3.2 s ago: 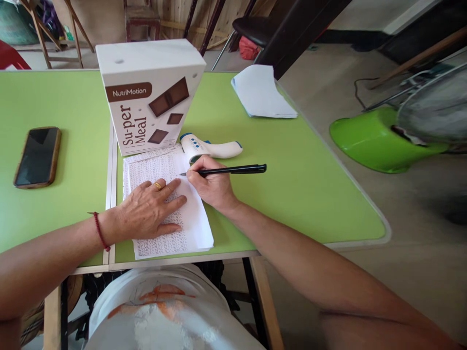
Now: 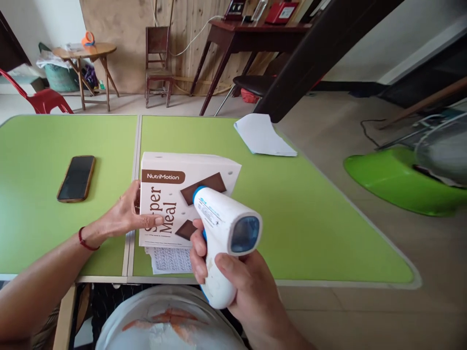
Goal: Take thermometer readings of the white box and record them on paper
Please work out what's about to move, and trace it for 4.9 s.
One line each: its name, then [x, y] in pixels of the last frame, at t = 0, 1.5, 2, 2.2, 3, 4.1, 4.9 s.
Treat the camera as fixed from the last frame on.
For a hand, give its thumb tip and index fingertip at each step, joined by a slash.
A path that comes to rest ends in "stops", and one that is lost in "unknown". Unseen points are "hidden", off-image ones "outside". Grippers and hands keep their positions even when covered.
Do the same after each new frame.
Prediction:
white NutriMotion Super Meal box: [186, 199] [182, 198] [181, 198] [179, 197] [178, 151] [185, 150] [185, 150]
black pen: hidden hidden hidden hidden [205, 205] [296, 202] [233, 201]
white and blue infrared thermometer: [225, 239] [218, 231] [219, 232] [220, 231] [229, 180] [237, 182] [237, 182]
left hand: [165, 222]/[157, 192] [165, 220]/[161, 191] [164, 228]/[163, 194] [160, 230]/[158, 195] [166, 180]/[155, 155] unknown
right hand: [217, 253]/[197, 228] [201, 244]/[190, 248] [201, 244]/[187, 237] [204, 245]/[195, 244] [229, 189]/[225, 174] [236, 192]/[239, 193] [208, 196]/[201, 199]

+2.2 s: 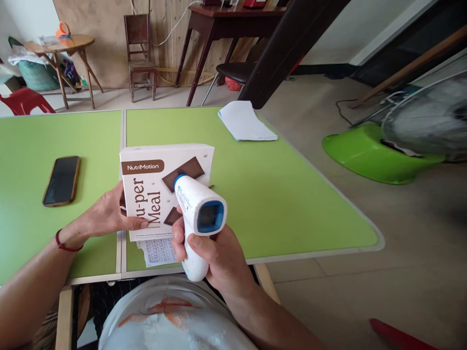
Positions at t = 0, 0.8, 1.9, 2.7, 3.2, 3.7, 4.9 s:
white NutriMotion Super Meal box: [165, 192] [161, 146] [165, 144] stops
black pen: hidden [194, 197] [273, 185] [218, 190] [224, 184] [220, 193] [220, 192]
white and blue infrared thermometer: [198, 221] [213, 170] [218, 171] stops
left hand: [148, 226]/[145, 192] [151, 176]/[139, 152] unknown
right hand: [186, 236]/[181, 236] [214, 179]/[210, 165] [218, 181]/[222, 182] [193, 187]/[187, 191] [190, 190]/[192, 189] [189, 192]/[191, 196] [190, 191]/[192, 196]

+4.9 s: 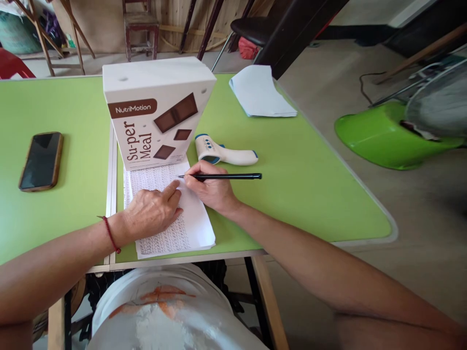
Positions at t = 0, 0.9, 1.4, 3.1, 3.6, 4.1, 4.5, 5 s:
white NutriMotion Super Meal box: [157, 115] [157, 115] [157, 115] [157, 115] [157, 117] [162, 131] [163, 142] [163, 145]
black pen: [220, 176] [220, 176] [222, 175] [191, 199] [175, 200] [167, 213] stops
left hand: [178, 208]/[173, 195] [177, 208]/[173, 195] [177, 208]/[172, 196] [178, 235]/[164, 236] [143, 155]/[129, 126] [154, 165]/[143, 148] [149, 177]/[148, 143] [149, 180]/[149, 149]
right hand: [187, 176]/[189, 180] [188, 176]/[191, 180] [189, 175]/[191, 180] [201, 178]/[190, 180] [184, 195]/[182, 194] [194, 202]/[188, 202] [214, 163]/[212, 145] [221, 185]/[213, 173]

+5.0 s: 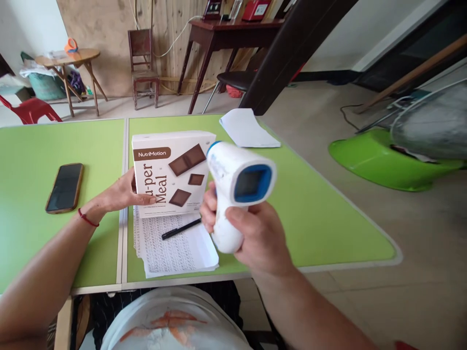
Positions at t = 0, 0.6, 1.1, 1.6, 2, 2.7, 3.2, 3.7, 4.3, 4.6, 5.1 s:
white NutriMotion Super Meal box: [171, 174] [173, 175] [174, 174] [175, 173] [175, 172] [173, 173] [151, 150] stops
black pen: [182, 228] [182, 228] [182, 228] [182, 228] [182, 228] [182, 228] [182, 228] [182, 228] [264, 191] [229, 203] [222, 205]
white and blue infrared thermometer: [236, 190] [200, 196] [200, 195] [201, 196] [201, 196] [240, 150] [205, 182] [204, 186] stops
left hand: [161, 203]/[159, 177] [162, 203]/[162, 184] [162, 204]/[162, 181] [162, 203]/[163, 179] [161, 203]/[162, 181] [159, 203]/[159, 180] [141, 182]/[136, 158] unknown
right hand: [218, 207]/[213, 198] [183, 210]/[185, 212] [181, 210]/[183, 207] [178, 210]/[180, 204] [178, 209]/[179, 203] [227, 178]/[225, 161] [206, 192]/[200, 177] [211, 200]/[205, 197] [213, 194]/[215, 195] [196, 204]/[196, 203] [193, 202]/[197, 207]

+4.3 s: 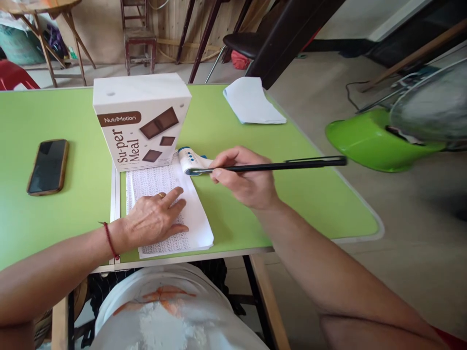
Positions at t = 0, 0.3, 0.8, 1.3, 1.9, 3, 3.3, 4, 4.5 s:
black pen: [270, 166] [225, 181] [217, 184] [215, 185] [217, 184] [220, 183] [220, 183] [220, 183] [227, 186]
right hand: [209, 172]/[211, 173] [189, 183]/[190, 182] [187, 182]/[191, 187] [187, 182]/[190, 187] [187, 182]/[191, 186] [189, 182]/[193, 187] [191, 181]/[194, 186] stops

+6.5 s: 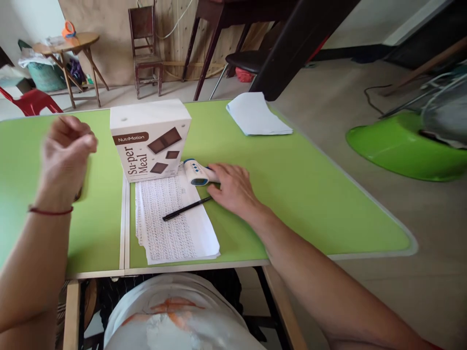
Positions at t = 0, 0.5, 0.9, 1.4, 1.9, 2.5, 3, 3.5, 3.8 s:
white NutriMotion Super Meal box: [150, 141] [153, 144] [167, 165] stops
white and blue infrared thermometer: [203, 174] [212, 164] [248, 187] [197, 199] [192, 192] stops
right hand: [210, 182]/[205, 167] [212, 177]/[213, 158] [234, 209]/[212, 189] [184, 215]/[181, 220] [173, 205]/[175, 208] [173, 204]/[175, 208] [170, 204]/[173, 204] stops

